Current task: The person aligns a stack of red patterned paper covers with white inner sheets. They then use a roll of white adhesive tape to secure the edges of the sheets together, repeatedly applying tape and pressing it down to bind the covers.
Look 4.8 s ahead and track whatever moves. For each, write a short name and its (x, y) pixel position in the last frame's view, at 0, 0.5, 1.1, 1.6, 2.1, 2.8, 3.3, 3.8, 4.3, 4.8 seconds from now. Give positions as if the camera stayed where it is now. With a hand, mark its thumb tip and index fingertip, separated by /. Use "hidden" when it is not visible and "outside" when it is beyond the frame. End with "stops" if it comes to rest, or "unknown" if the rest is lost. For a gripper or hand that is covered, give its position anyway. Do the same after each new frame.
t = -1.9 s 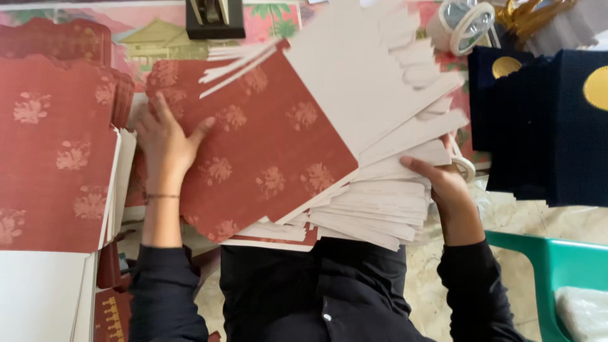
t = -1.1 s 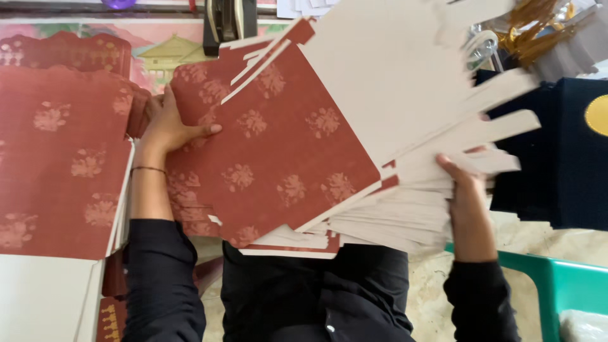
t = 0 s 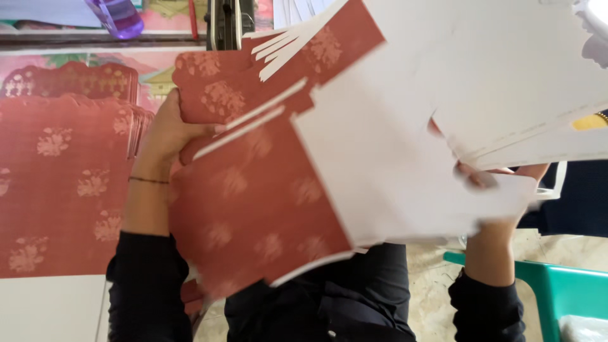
stack of red and white paper covers: (342, 138) (307, 196) (300, 216) (290, 219) (296, 218) (295, 210) (301, 202) (300, 194) stops
roll of white adhesive tape: (551, 182) (465, 209) (517, 228) (486, 223) (491, 224) (494, 225) (493, 221) (491, 218) (497, 221) (492, 222)
left hand: (228, 132)/(199, 95) (208, 184)/(180, 162) (211, 214)/(191, 176) (217, 218)/(204, 176) (238, 211)/(241, 196) (290, 174)/(296, 146) (471, 223)/(490, 195) (463, 214)/(482, 199) (472, 205)/(476, 198) (473, 200)/(475, 200)
right hand: (456, 176)/(536, 145) (422, 208)/(461, 189) (463, 210)/(481, 215) (445, 213)/(475, 236) (453, 223)/(456, 211) (456, 218)/(458, 212) (465, 209)/(462, 209) (468, 203)/(459, 211) (473, 206)/(461, 214) (468, 209)/(461, 210)

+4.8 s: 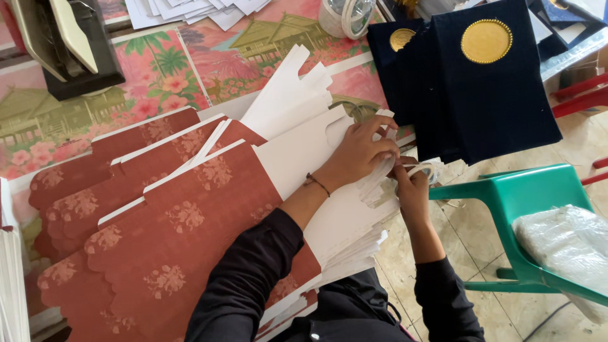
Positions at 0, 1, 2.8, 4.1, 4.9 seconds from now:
stack of red and white paper covers: (228, 201) (228, 201) (232, 222) (218, 208) (219, 182)
roll of white adhesive tape: (422, 173) (440, 197) (538, 270) (525, 242) (364, 226)
left hand: (396, 158)/(397, 156) (402, 197)/(410, 187) (299, 281)/(299, 251) (271, 298)/(246, 274) (190, 302)/(205, 270)
right hand: (397, 166)/(391, 169) (439, 209)/(408, 185) (491, 239)/(477, 204) (464, 216)/(468, 239) (385, 192)/(358, 194)

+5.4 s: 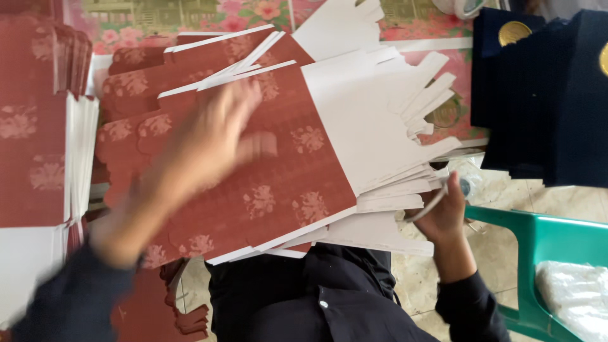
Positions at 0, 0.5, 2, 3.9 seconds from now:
stack of red and white paper covers: (285, 143) (302, 151) (319, 85) (243, 90)
roll of white adhesive tape: (429, 203) (419, 217) (452, 167) (417, 121)
left hand: (273, 152)/(257, 98) (296, 91)/(280, 40) (200, 47)/outside outside
right hand: (454, 180)/(422, 174) (406, 208)/(409, 227) (408, 160)/(424, 171) (353, 106)/(371, 99)

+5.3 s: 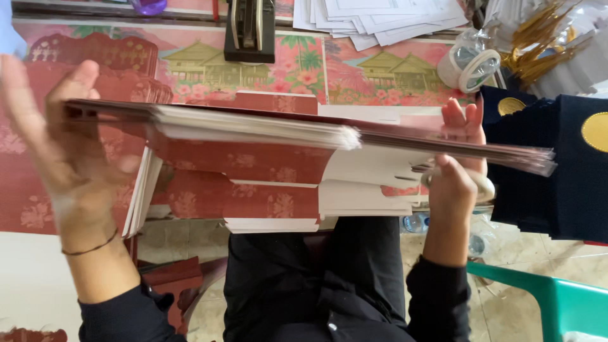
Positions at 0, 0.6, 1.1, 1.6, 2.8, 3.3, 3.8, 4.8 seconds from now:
stack of red and white paper covers: (313, 138) (315, 145) (305, 157) (307, 140) (220, 215) (57, 246) outside outside
roll of white adhesive tape: (460, 184) (440, 178) (436, 179) (431, 172) (413, 157) (266, 169) (186, 176) (238, 211)
red floral cover with white half: hidden hidden hidden hidden hidden hidden outside (104, 178)
left hand: (133, 165)/(16, 72) (148, 141)/(103, 106) (154, 156)/(123, 126) (165, 154)/(118, 99) (156, 171)/(60, 167) unknown
right hand: (437, 171)/(448, 161) (432, 165)/(450, 123) (421, 149)/(441, 110) (407, 155)/(436, 106) (324, 90)/(327, 90) unknown

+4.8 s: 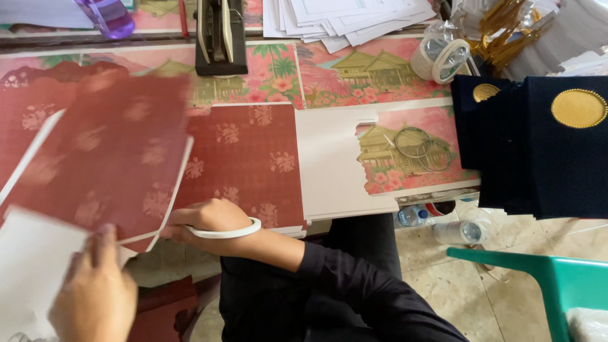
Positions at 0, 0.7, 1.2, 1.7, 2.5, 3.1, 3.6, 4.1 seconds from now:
roll of white adhesive tape: (223, 226) (232, 226) (227, 249) (240, 265) (410, 178) (151, 229) (221, 236) (418, 226)
red floral cover with white half: (81, 209) (76, 214) (73, 213) (12, 232) (17, 233) (55, 216) stops
left hand: (121, 279)/(108, 231) (144, 204)/(154, 178) (144, 201)/(144, 174) (69, 211)/(52, 189) (75, 217)/(66, 193) (72, 216)/(62, 190) (80, 216)/(65, 189) unknown
right hand: (168, 240)/(168, 232) (184, 223)/(194, 222) (178, 232)/(187, 240) (183, 256)/(188, 255) (398, 134)/(374, 142) (92, 224)/(103, 217) (153, 221)/(159, 219) (357, 193)/(357, 193)

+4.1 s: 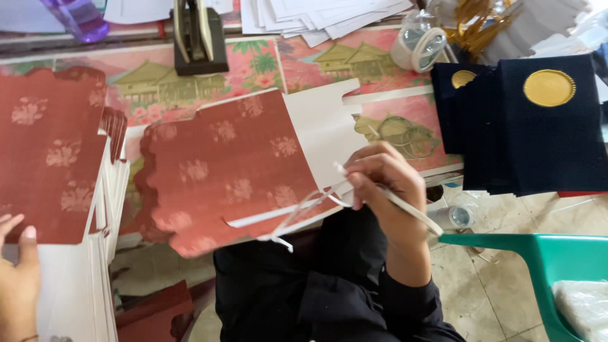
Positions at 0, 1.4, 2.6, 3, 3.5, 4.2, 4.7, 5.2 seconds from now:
roll of white adhesive tape: (410, 211) (384, 233) (395, 206) (397, 209) (476, 228) (429, 238) (375, 241) (371, 214)
red floral cover with white half: (266, 157) (251, 138) stops
right hand: (349, 182)/(349, 182) (333, 221)/(331, 225) (381, 189)/(364, 173) (376, 187)/(364, 177) (417, 227)/(413, 216) (381, 213)/(377, 218) (329, 215)/(328, 220) (353, 200)/(359, 198)

